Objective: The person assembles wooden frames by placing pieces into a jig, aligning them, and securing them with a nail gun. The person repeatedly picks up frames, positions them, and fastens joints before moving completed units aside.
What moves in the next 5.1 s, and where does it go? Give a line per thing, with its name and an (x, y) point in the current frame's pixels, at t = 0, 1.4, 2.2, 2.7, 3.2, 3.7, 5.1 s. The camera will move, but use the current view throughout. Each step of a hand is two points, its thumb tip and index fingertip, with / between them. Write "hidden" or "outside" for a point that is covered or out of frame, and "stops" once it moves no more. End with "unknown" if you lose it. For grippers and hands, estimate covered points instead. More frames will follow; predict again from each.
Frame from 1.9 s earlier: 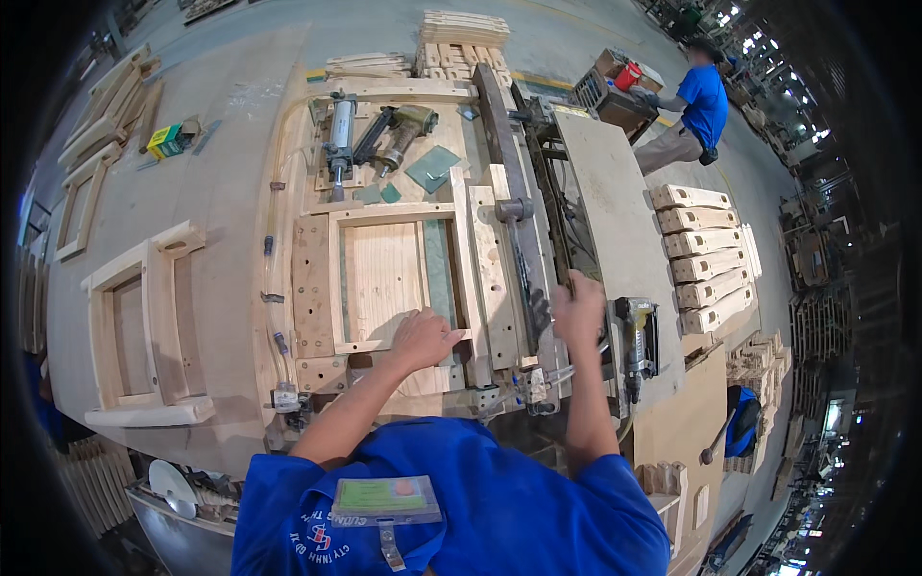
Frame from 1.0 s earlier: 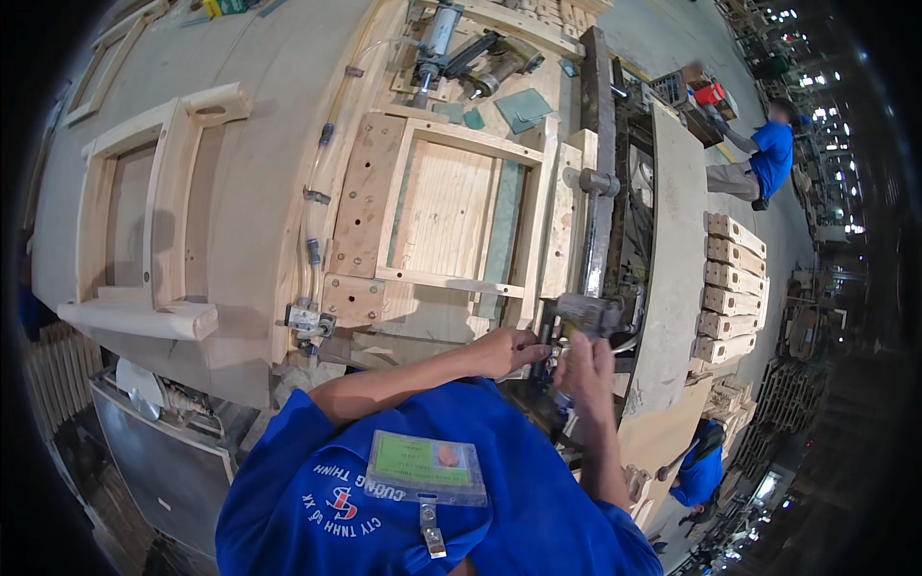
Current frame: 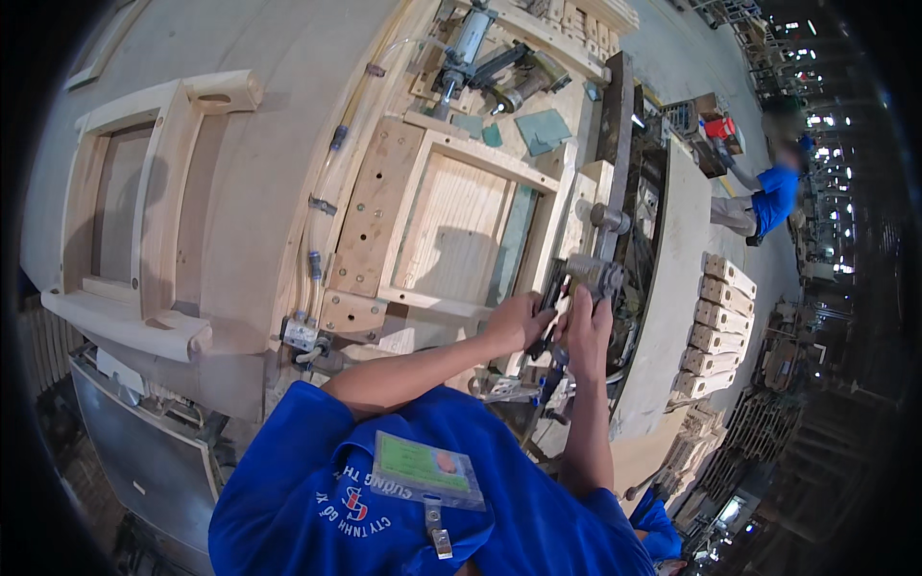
pneumatic nail gun: (582, 285) (483, 139) (482, 136) (485, 225) (455, 260) (458, 265) (647, 378)
left hand: (555, 313)/(537, 317) (500, 169)/(492, 169) (490, 167)/(488, 170) (482, 257)/(491, 265) (461, 295)/(473, 302) (464, 305)/(471, 308) (461, 317)/(456, 298)
right hand: (582, 287)/(577, 288) (474, 156)/(491, 121) (471, 152)/(470, 137) (460, 256)/(465, 224) (430, 302)/(429, 270) (422, 304)/(428, 275) (531, 418)/(534, 410)

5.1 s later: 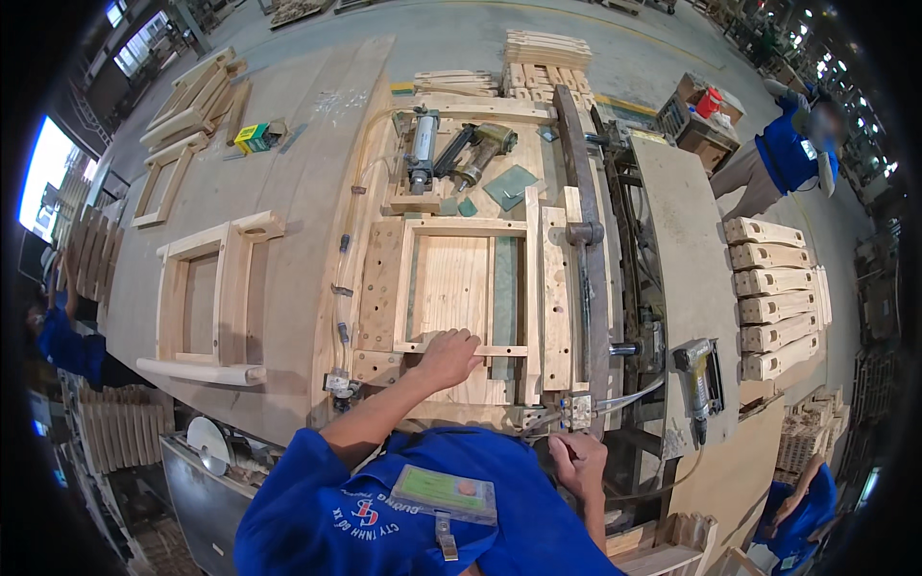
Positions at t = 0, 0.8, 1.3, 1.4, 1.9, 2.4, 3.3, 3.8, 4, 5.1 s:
wooden frame with curved rail: (468, 288) (478, 307) (309, 317) (295, 284) (197, 268) (191, 293) hidden hidden hidden hidden
wooden frame with curved rail: hidden hidden hidden hidden hidden hidden outside outside outside (577, 266)
left hand: (482, 361)/(475, 347) (516, 343)/(508, 316) (240, 292)/(256, 268) (157, 310)/(158, 289) (178, 357)/(187, 353) (187, 353)/(196, 363) (591, 357)/(597, 337) (655, 498)/(663, 486) (647, 501)/(660, 488) (421, 231)/(409, 198)
right hand: (561, 438)/(564, 430) (617, 316)/(630, 285) (489, 176)/(491, 146) (397, 156)/(398, 133) (212, 200)/(222, 186) (210, 219)/(206, 193) (659, 555)/(665, 566) outside outside (631, 397)/(691, 373)

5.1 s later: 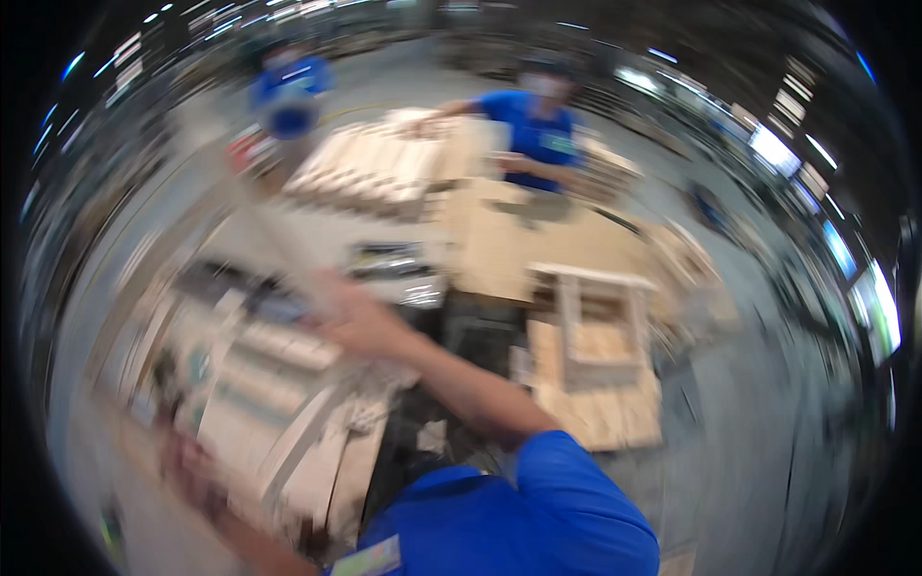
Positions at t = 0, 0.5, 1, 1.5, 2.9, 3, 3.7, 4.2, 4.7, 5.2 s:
metal hammer: hidden hidden (273, 309) (273, 309) (273, 309) (272, 317) (193, 269) (180, 358) (192, 424) (304, 355)
wooden frame with curved rail: (216, 331) (244, 379) (261, 423) (261, 425) (265, 426) (265, 426) (264, 421) stops
left hand: (178, 426)/(158, 421) (292, 424)/(268, 417) (294, 451)/(284, 449) (301, 456)/(289, 454) (280, 437)/(284, 445) (280, 437)/(284, 444) (278, 436)/(284, 445) (279, 436)/(283, 445) (281, 434)/(283, 443) (278, 427)/(285, 434)
right hand: (302, 325)/(314, 271) (274, 347)/(275, 327) (282, 392)/(287, 371) (281, 389)/(274, 367) (331, 332)/(323, 307) (312, 334)/(305, 310) (207, 285)/(211, 297) (193, 365)/(213, 380) (208, 426)/(229, 434) (321, 400)/(337, 399)

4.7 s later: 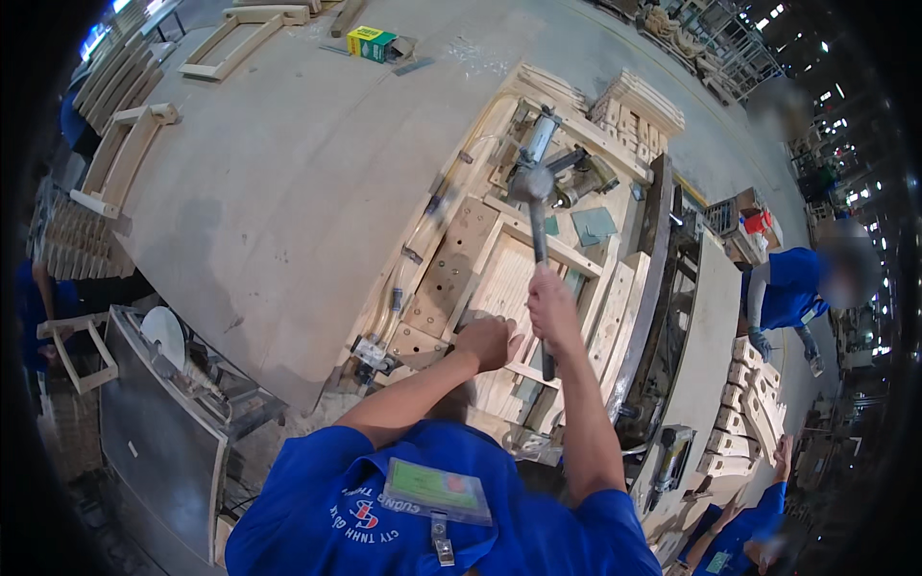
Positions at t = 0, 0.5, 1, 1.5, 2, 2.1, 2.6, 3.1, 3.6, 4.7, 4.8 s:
pneumatic nail gun: (671, 458) (671, 458) (671, 458) (671, 458) (681, 459) (680, 460) (585, 414) (581, 410) (623, 296) (585, 249) (544, 227)
metal hammer: (539, 238) (631, 461) (669, 343) (631, 335) stops
left hand: (520, 339)/(506, 334) (529, 342)/(518, 340) (540, 363)/(523, 360) (540, 371)/(518, 366) (549, 373)/(542, 360) (549, 381)/(541, 370) (565, 435)/(541, 440) (561, 434)/(544, 435) (603, 328)/(591, 330) (587, 286)/(579, 292) (558, 260)/(552, 262)
right hand: (539, 266)/(530, 292) (580, 463)/(571, 460) (651, 369)/(645, 375) (636, 388)/(653, 377) (669, 459)/(686, 454) (672, 458)/(672, 456) (572, 410)/(570, 416) (569, 407)/(568, 413) (622, 294)/(617, 303) (579, 263)/(582, 262) (540, 246)/(550, 239)

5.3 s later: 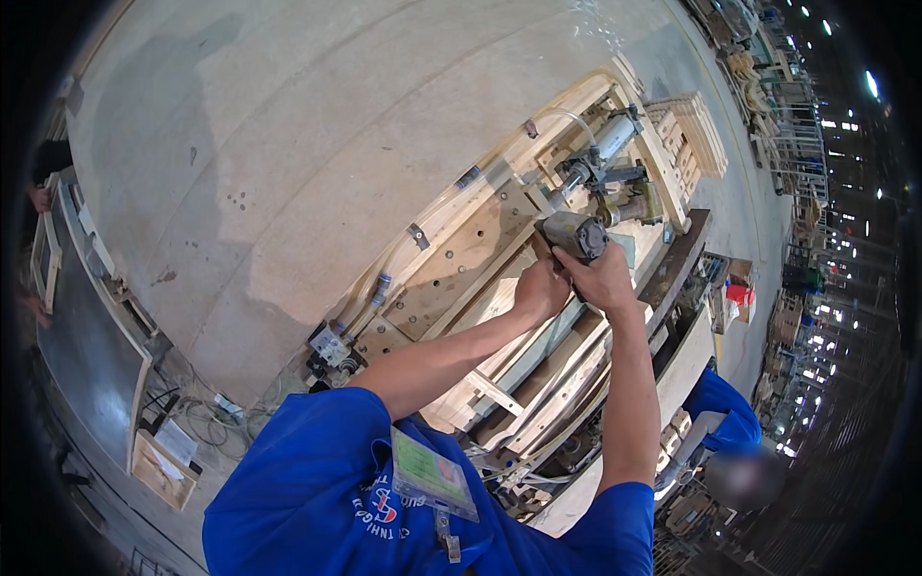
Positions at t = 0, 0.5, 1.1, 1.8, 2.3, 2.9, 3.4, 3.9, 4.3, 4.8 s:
pneumatic nail gun: (572, 238) (571, 242) (481, 347) (471, 351) (612, 473) (588, 487) stops
wooden frame with curved rail: (516, 320) (516, 320) (516, 320) (516, 320) (516, 320) (516, 320) (518, 314) (534, 328) (620, 405) (391, 162)
left hand: (569, 270)/(561, 273) (570, 268)/(562, 271) (486, 376)/(492, 381) (490, 373)/(495, 376) (382, 355)/(381, 333) (450, 396)/(457, 378) (468, 379)/(474, 360) (492, 397)/(497, 375) (591, 515)/(609, 471) (399, 372)/(390, 325)
right hand: (560, 252)/(570, 242) (557, 259)/(575, 235) (465, 373)/(475, 342) (458, 374)/(463, 338) (599, 474)/(607, 465) (582, 485)/(610, 478) (495, 487)/(500, 478) (563, 468)/(574, 460) (620, 427)/(655, 407) (547, 262)/(557, 224)

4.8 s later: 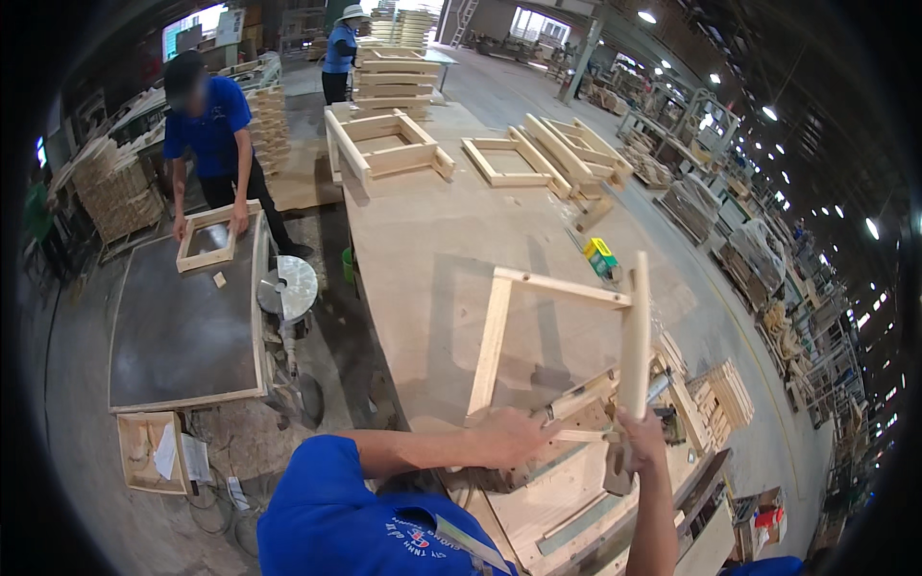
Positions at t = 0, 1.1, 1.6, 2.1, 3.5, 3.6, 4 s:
wooden frame with curved rail: (562, 360) (484, 283) hidden hidden (479, 287) stops
wooden frame with curved rail: hidden hidden hidden hidden (628, 492) (620, 490) (608, 485)
left hand: (539, 455)/(542, 429) (469, 313)/(464, 286) (572, 424)/(583, 402) outside (557, 536)/(568, 520) (552, 527)/(558, 514) (546, 521)/(547, 511)
right hand: (619, 408)/(622, 400) (525, 566)/(535, 561) unknown

